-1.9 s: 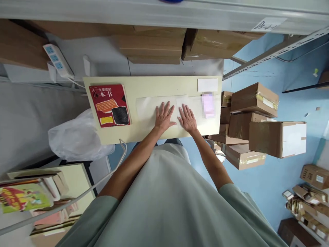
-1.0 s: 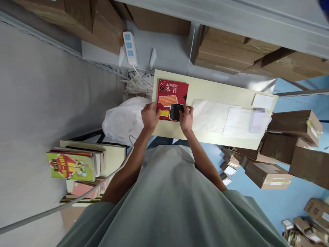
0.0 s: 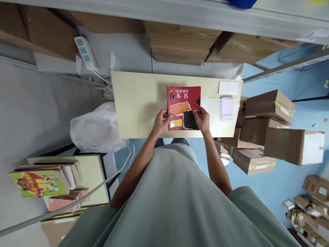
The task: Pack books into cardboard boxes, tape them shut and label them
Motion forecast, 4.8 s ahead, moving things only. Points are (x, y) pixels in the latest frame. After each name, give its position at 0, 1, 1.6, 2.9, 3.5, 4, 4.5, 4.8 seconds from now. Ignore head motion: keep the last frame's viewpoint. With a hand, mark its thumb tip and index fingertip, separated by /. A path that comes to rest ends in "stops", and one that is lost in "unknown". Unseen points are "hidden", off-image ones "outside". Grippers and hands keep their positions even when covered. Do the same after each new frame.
red book: (184, 108) (183, 110) (183, 110) (124, 114) (144, 104) (157, 110) (156, 111) (159, 112)
translucent white foam sheet: (208, 110) (199, 108) (204, 109) (159, 114) (163, 108) stops
left hand: (173, 114)/(170, 113) (168, 114)/(166, 115) (175, 114)/(168, 111) (117, 119)/(106, 116) (152, 118)/(147, 114) (172, 112)/(167, 108) (149, 116)/(146, 116) (151, 117)/(147, 116)
right hand: (194, 109)/(194, 110) (195, 117)/(195, 110) (194, 117)/(195, 110) (140, 121)/(142, 112) (156, 110)/(154, 109) (174, 111)/(172, 109) (172, 115)/(169, 112) (173, 115)/(171, 112)

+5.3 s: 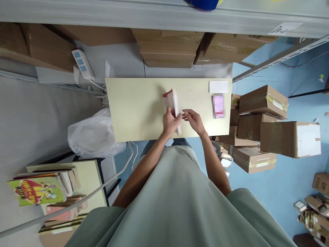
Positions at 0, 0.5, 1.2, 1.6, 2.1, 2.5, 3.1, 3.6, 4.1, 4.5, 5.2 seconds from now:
red book: (172, 106) (177, 110) (173, 110) (136, 105) (129, 104) stops
translucent white foam sheet: (174, 106) (178, 111) (171, 111) (132, 107) (121, 107) (75, 159) stops
cardboard box with white labels: hidden hidden (49, 244) (49, 244) (49, 244) (49, 244) (49, 244) (49, 244) (49, 244) outside outside
left hand: (180, 114)/(174, 113) (188, 114)/(186, 110) (160, 115)/(160, 110) (125, 112)/(124, 106) (118, 112)/(117, 105) (108, 126)/(108, 119) (93, 171)/(94, 166) (70, 244)/(74, 233) outside (114, 232)/(100, 234) (113, 237)/(100, 234)
right hand: (185, 112)/(181, 112) (193, 115)/(191, 113) (184, 116)/(185, 110) (152, 110)/(151, 104) (145, 109)/(145, 102) (140, 116)/(141, 110) (123, 138)/(122, 133) (91, 192)/(94, 182) outside/(85, 237) outside outside

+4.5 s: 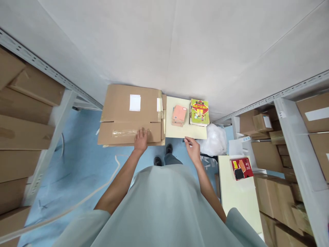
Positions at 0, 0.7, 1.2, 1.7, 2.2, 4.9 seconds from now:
cardboard box with white labels: (131, 115) (129, 116) (116, 107) (130, 91) (212, 138) (281, 226)
left hand: (147, 142)/(147, 130) (141, 141)/(146, 129) (123, 122)/(130, 113) (95, 105)/(83, 98) (207, 129)/(199, 119) (303, 206)/(291, 196)
right hand: (186, 139)/(183, 138) (183, 134)/(180, 133) (177, 137)/(173, 136) (203, 133)/(200, 129) (256, 175)/(257, 170) outside

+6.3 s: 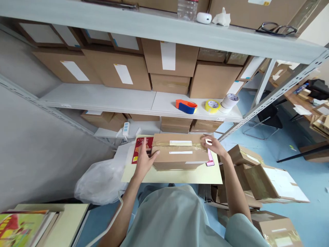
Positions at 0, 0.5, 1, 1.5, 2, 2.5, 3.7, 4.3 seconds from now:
blue and orange tape dispenser: (186, 106) (186, 106) (186, 106) (186, 106) (186, 106) (186, 106) (183, 105) (170, 111)
left hand: (158, 150)/(148, 138) (159, 149)/(158, 143) (156, 144)/(156, 144) (156, 144)/(156, 144) (162, 144)/(157, 142) (172, 144)/(170, 142) (153, 116)/(155, 114) (136, 124)/(137, 121)
right hand: (202, 141)/(202, 140) (201, 144)/(201, 140) (200, 144)/(202, 140) (198, 144)/(202, 140) (195, 144)/(200, 138) (181, 144)/(183, 143) (184, 108)/(188, 104) (166, 117)/(173, 108)

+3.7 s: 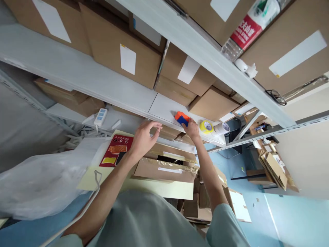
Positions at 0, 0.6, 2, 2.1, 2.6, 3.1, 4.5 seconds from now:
blue and orange tape dispenser: (182, 119) (171, 124) (165, 148) (160, 147) (152, 149) (156, 153) (172, 163)
left hand: (158, 129)/(161, 128) (136, 134)/(138, 129) (124, 150)/(129, 154) (127, 152)/(132, 155) (139, 156)/(141, 159) (139, 158)/(138, 154) (150, 167)/(153, 155)
right hand: (183, 123)/(187, 120) (168, 131)/(176, 123) (157, 148)/(174, 151) (151, 146)/(169, 149) (141, 147)/(163, 151) (143, 151)/(166, 155) (164, 160)/(183, 166)

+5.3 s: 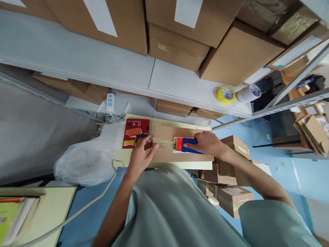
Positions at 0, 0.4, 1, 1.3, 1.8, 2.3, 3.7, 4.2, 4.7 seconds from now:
cardboard box with white labels: (177, 144) (182, 143) (189, 144) (188, 144) (186, 143) (184, 143) (184, 147) (181, 145) (181, 150)
blue and orange tape dispenser: (187, 145) (185, 143) (227, 148) (248, 150) (226, 148) (220, 147) (190, 89) stops
left hand: (157, 144)/(154, 136) (159, 138)/(152, 137) (164, 137)/(158, 137) (164, 137)/(158, 137) (163, 137)/(157, 137) (161, 137)/(154, 137) (156, 120)/(155, 112) (163, 142)/(157, 143) (157, 142)/(157, 140)

